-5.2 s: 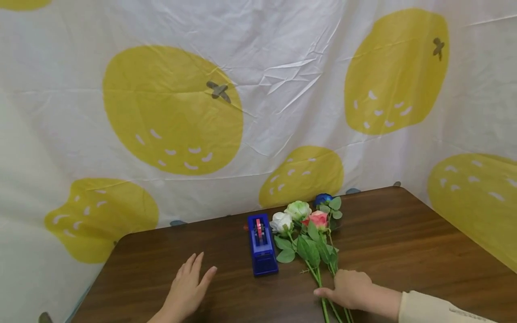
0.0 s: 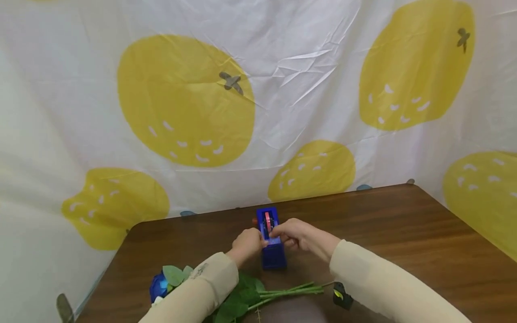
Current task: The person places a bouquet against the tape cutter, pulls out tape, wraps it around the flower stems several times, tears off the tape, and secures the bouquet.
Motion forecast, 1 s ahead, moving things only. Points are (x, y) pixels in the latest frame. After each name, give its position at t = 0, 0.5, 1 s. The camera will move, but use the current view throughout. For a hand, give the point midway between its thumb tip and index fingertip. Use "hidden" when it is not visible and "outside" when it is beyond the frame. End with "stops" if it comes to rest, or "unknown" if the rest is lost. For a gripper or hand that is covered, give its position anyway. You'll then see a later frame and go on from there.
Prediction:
right hand: (272, 234) (284, 277) unknown

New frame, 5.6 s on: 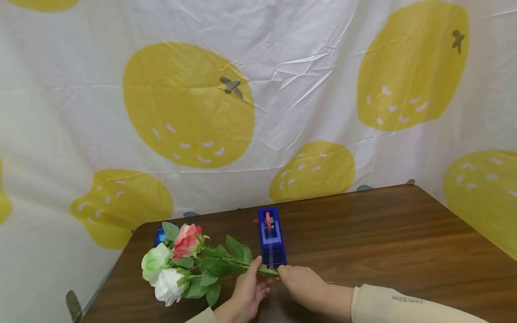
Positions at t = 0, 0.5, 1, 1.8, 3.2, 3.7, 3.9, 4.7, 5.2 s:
bouquet of artificial roses: (207, 266) (206, 258) (206, 245) (211, 244) (204, 260) (202, 265) (201, 256) (206, 248) (205, 246)

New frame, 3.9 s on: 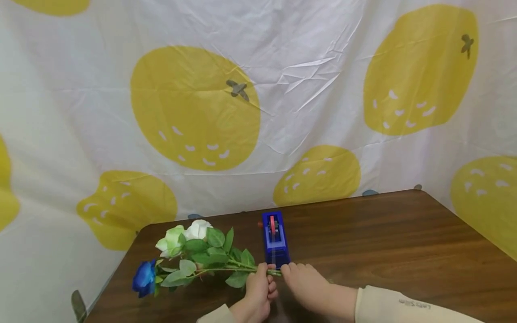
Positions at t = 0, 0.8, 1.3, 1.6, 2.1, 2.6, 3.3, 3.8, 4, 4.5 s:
bouquet of artificial roses: (205, 258) (210, 250) (209, 249) (210, 250) (212, 258) (215, 259) (214, 262) (215, 262) (215, 260) (215, 255)

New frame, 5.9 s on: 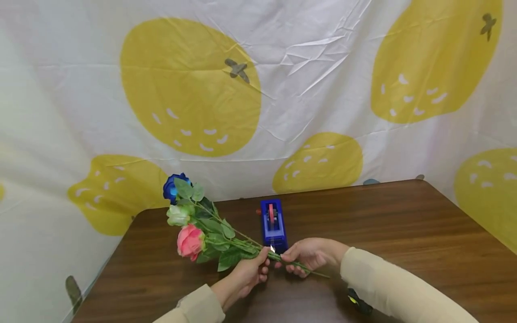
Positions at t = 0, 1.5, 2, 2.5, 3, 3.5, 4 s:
bouquet of artificial roses: (215, 232) (207, 241) (208, 240) (208, 243) (205, 242) (205, 246) hidden

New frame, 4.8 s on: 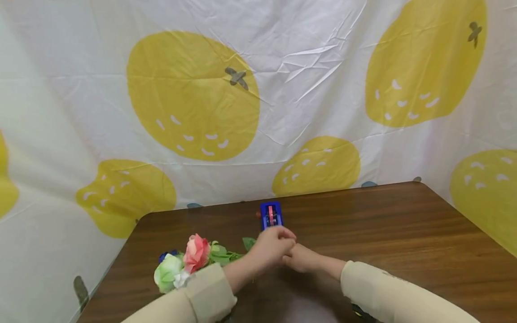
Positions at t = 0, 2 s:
left hand: (287, 237) (283, 284)

